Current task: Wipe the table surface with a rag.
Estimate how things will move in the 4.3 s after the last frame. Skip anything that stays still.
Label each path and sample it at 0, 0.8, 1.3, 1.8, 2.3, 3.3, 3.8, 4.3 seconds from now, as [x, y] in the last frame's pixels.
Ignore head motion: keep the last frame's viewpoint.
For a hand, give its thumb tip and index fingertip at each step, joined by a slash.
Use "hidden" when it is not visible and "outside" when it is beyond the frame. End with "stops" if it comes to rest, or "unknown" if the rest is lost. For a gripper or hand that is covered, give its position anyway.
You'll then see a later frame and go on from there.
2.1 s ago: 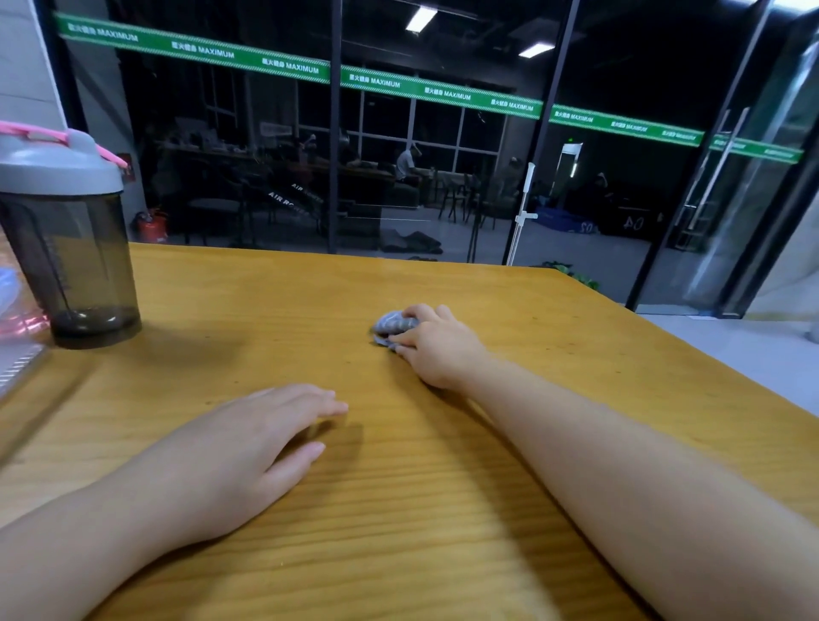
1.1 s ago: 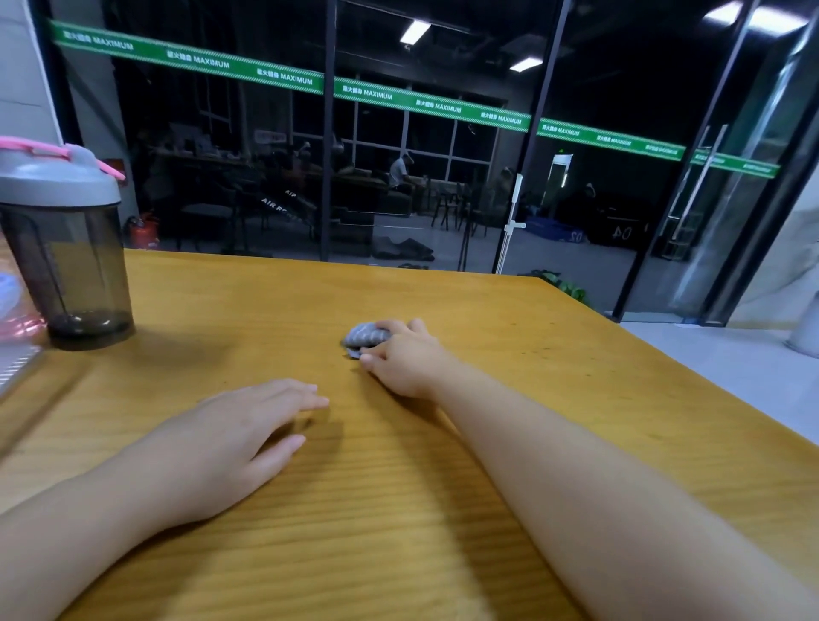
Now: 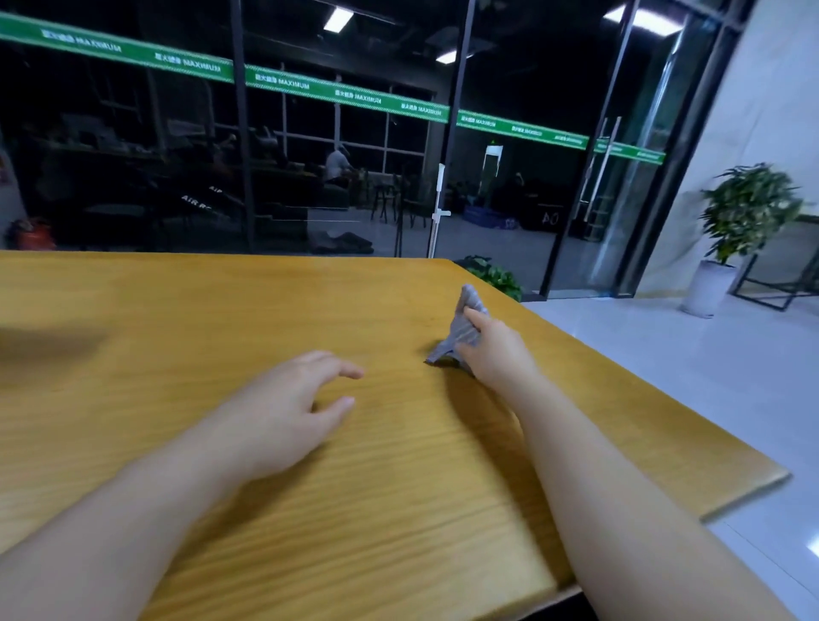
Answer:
gray cloth rag: [462, 332] [580, 289] [625, 363] [597, 383] [582, 374] [441, 310] [467, 306] [492, 302]
left hand: [362, 396]/[378, 373] [385, 406]/[406, 383] [386, 406]/[407, 376] [391, 405]/[410, 379] [381, 400]/[398, 381] [351, 394]/[380, 359] [360, 399]/[375, 365] [364, 400]/[384, 368]
right hand: [466, 341]/[465, 306] [575, 291]/[588, 268] [623, 351]/[630, 324] [590, 379]/[617, 354] [570, 373]/[590, 389] [461, 324]/[443, 315] unknown

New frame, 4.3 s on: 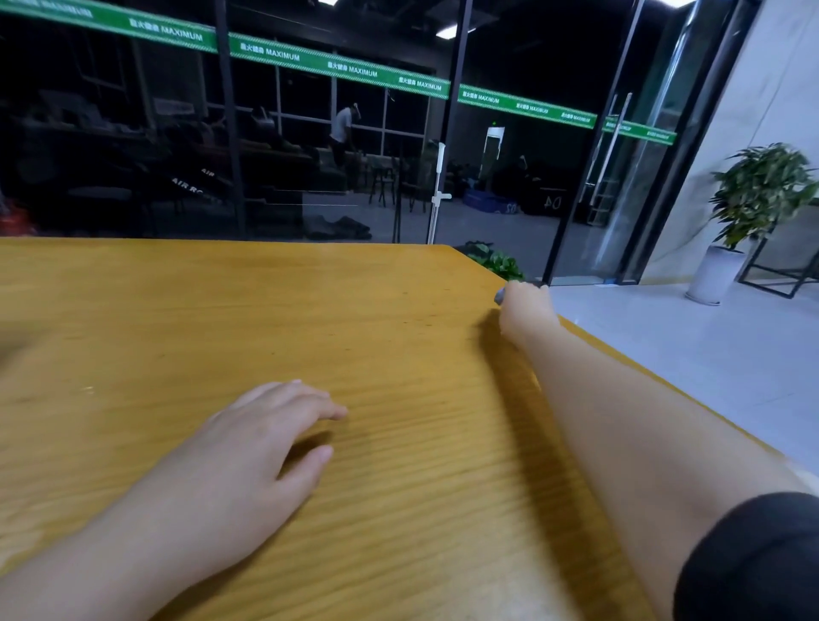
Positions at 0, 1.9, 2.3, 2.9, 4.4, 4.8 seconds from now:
gray cloth rag: [500, 296] [511, 332] [551, 351] [606, 405] [548, 363] [640, 379]
right hand: [522, 316]/[500, 304] [508, 319]/[518, 339] [554, 339]/[564, 354] [609, 395]/[611, 392] [557, 372]/[542, 349] [651, 384]/[631, 375]

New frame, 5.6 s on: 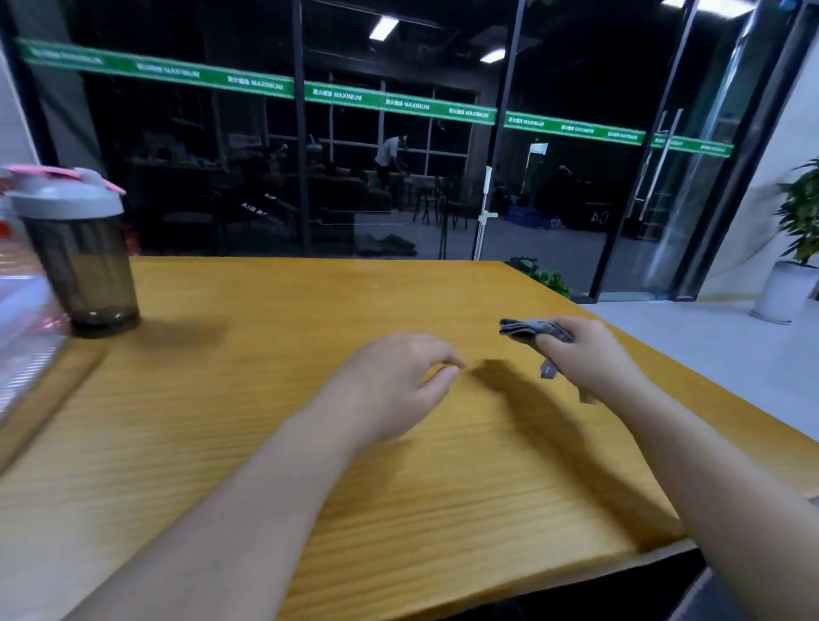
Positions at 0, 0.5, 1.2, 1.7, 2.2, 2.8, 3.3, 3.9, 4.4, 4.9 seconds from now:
gray cloth rag: [539, 337] [278, 381] [230, 476] [223, 411] [405, 435] [416, 356] [406, 341] [655, 379] [708, 385] [742, 395]
left hand: [456, 360]/[469, 357] [229, 333]/[243, 321] [236, 329]/[247, 318] [238, 325]/[256, 314] [316, 364]/[331, 355] [341, 374]/[356, 371] [346, 383]/[361, 379] [363, 398]/[381, 395] stops
right hand: [546, 331]/[528, 329] [310, 341]/[300, 346] [281, 460]/[250, 445] [243, 405]/[225, 380] [448, 417]/[392, 409] [437, 371]/[419, 343] [422, 364]/[399, 321] [668, 403]/[672, 384] [638, 386]/[637, 388] [652, 385]/[680, 381]

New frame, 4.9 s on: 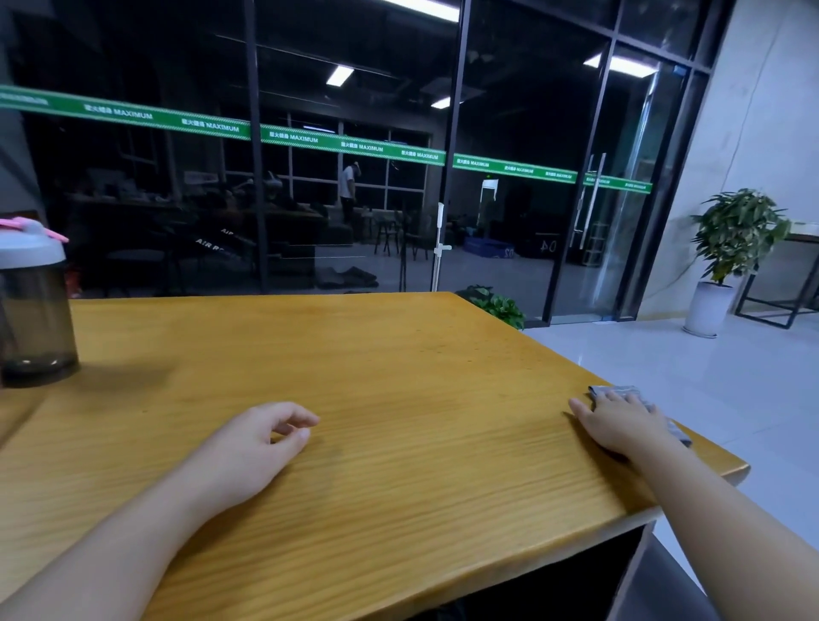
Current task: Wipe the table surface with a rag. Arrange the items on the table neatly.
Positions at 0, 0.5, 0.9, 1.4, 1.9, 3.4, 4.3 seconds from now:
gray cloth rag: [630, 402] [604, 400] stops
shaker bottle with gray and pink lid: [31, 305] [31, 305] [31, 305] [31, 305] [31, 305] [28, 306] [350, 302]
pink spray bottle: outside outside outside outside hidden outside [219, 297]
left hand: [310, 429]/[326, 425] [281, 398]/[299, 391] [216, 358]/[238, 343] [106, 366]/[142, 359] outside outside [205, 260]/[208, 257]
right hand: [574, 399]/[599, 394] [422, 382]/[434, 357] [277, 382]/[286, 345] [157, 384]/[155, 327] [115, 345]/[123, 275] [3, 281]/[27, 214] [338, 278]/[354, 235]

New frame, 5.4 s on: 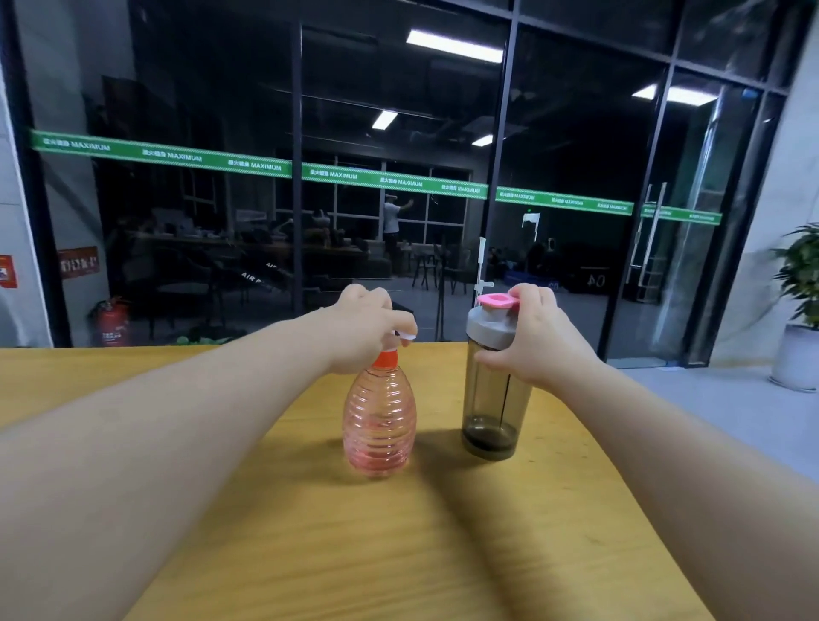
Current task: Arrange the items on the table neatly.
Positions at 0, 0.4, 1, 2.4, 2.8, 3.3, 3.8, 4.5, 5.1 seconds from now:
shaker bottle with gray and pink lid: [496, 380] [468, 371] [463, 367] stops
pink spray bottle: [380, 407] [386, 408] [391, 408] [498, 423] stops
clear plastic container with blue-rimmed lid: outside outside outside outside outside outside outside outside [56, 457]
left hand: [398, 335]/[413, 339] [416, 331]/[427, 332] [414, 368]/[419, 312] [333, 473]/[351, 427] [139, 512]/[169, 457] outside outside outside [92, 495]/[106, 451]
right hand: [474, 352]/[503, 292] [444, 338]/[479, 285] [491, 387]/[513, 362] [481, 396]/[536, 352] [298, 442]/[346, 415] [156, 523]/[205, 470] [130, 538]/[176, 486] [134, 534]/[179, 480] [245, 449]/[303, 379]

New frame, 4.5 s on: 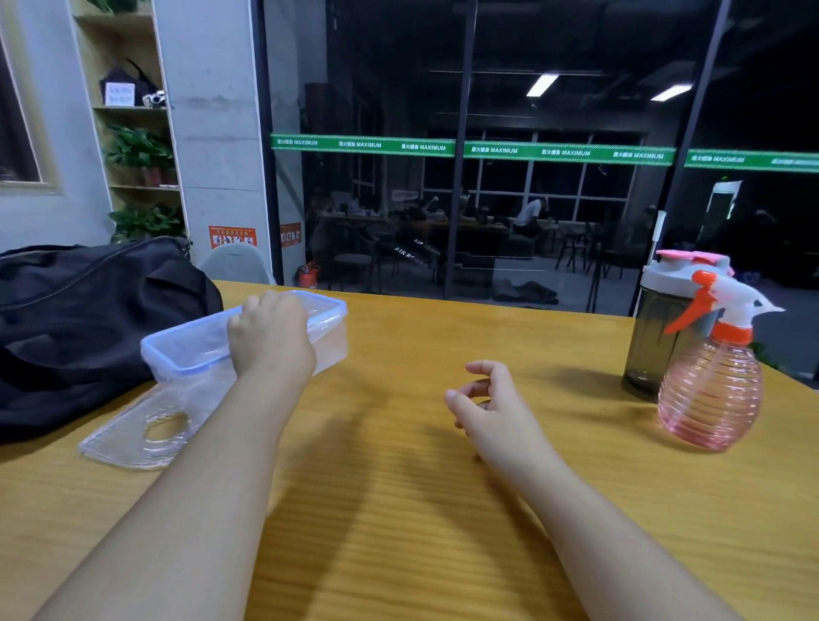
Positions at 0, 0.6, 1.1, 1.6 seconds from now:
clear plastic container with blue-rimmed lid: [246, 346] [430, 325] [490, 369] [511, 384]
left hand: [285, 333]/[291, 310] [426, 357]/[434, 332] [476, 400]/[477, 378] [471, 407]/[480, 383]
right hand: [445, 386]/[463, 363] [514, 346]/[549, 307] [541, 357]/[498, 325] [496, 376]/[493, 365]

